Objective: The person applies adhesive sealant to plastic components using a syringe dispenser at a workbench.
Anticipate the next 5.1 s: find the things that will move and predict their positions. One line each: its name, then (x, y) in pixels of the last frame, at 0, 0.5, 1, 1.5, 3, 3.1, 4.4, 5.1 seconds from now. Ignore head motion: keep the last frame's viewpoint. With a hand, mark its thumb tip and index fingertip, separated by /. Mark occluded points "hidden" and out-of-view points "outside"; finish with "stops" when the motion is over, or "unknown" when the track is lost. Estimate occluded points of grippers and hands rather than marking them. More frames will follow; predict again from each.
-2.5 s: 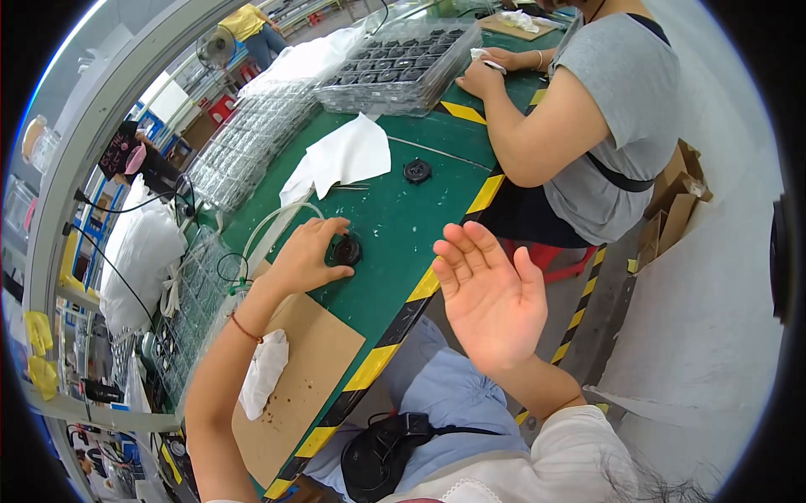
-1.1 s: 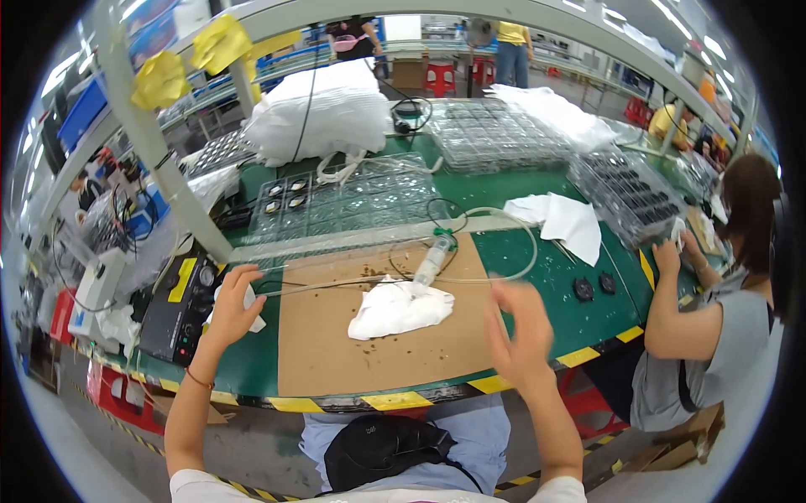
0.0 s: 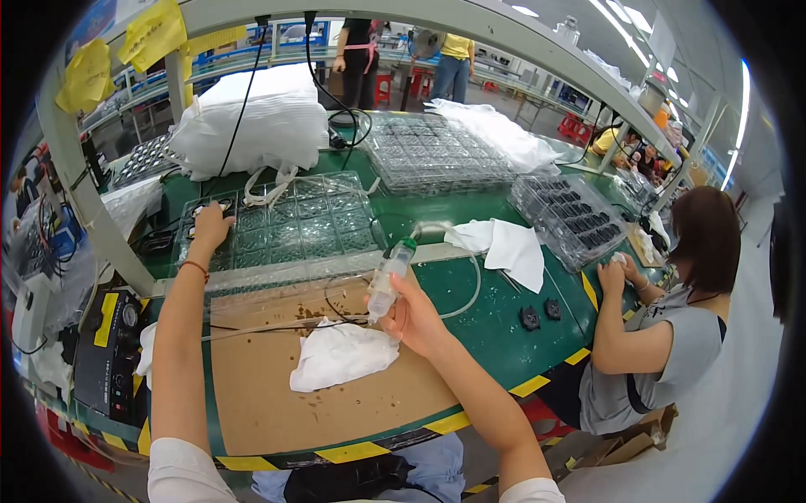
black round watch case: (225, 209) (222, 319) hidden hidden (316, 399) (316, 399) (324, 403) (325, 407)
clear syringe dispenser with green cap: (389, 279) (372, 311) (389, 320) (391, 319) (380, 327) (380, 327) (385, 335) (365, 363)
left hand: (232, 217)/(217, 214) (229, 312)/(237, 301) (125, 398)/(119, 399) (128, 404)/(107, 391) (338, 418)/(340, 389) (339, 418)/(341, 388) (338, 416)/(338, 403) (342, 423)/(341, 405)
right hand: (397, 279)/(380, 280) (355, 337)/(355, 299) (367, 335)/(376, 296) (369, 327)/(378, 295) (359, 334)/(371, 306) (360, 334)/(372, 305) (373, 339)/(379, 310) (361, 381)/(367, 342)

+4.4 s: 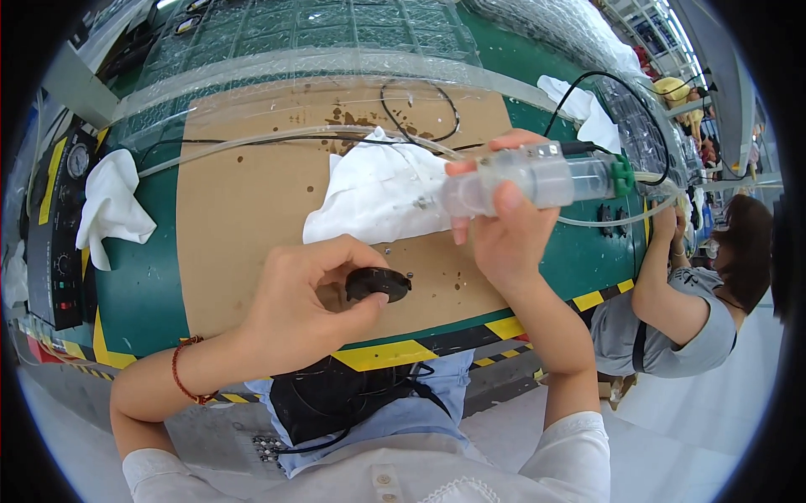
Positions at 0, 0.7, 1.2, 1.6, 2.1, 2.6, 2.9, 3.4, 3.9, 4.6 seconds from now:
clear syringe dispenser with green cap: (531, 184) (509, 232) (510, 231) (509, 232) (518, 233) (517, 234) (518, 234) (516, 232) (518, 234) (517, 239)
right hand: (497, 182)/(499, 138) (485, 264)/(474, 184) (476, 268)/(469, 183) (486, 267)/(477, 181) (488, 289)/(485, 187) (485, 280)/(483, 186) (487, 273)/(482, 183) stops

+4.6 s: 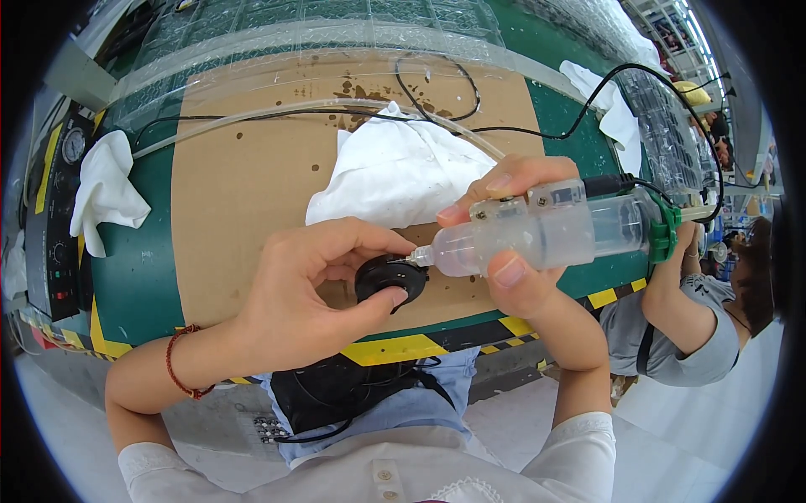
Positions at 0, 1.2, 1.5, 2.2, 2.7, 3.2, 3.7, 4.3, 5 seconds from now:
clear syringe dispenser with green cap: (547, 235) (548, 249) (549, 250) (548, 253) (550, 252) (552, 256) (552, 257) (547, 262) (549, 265)
right hand: (509, 274)/(507, 170) (482, 313)/(505, 196) (481, 308)/(509, 194) (478, 308)/(506, 198) (480, 311)/(509, 200) (481, 303)/(514, 195) (484, 302)/(518, 197) (475, 306)/(509, 203) (471, 307)/(508, 205)

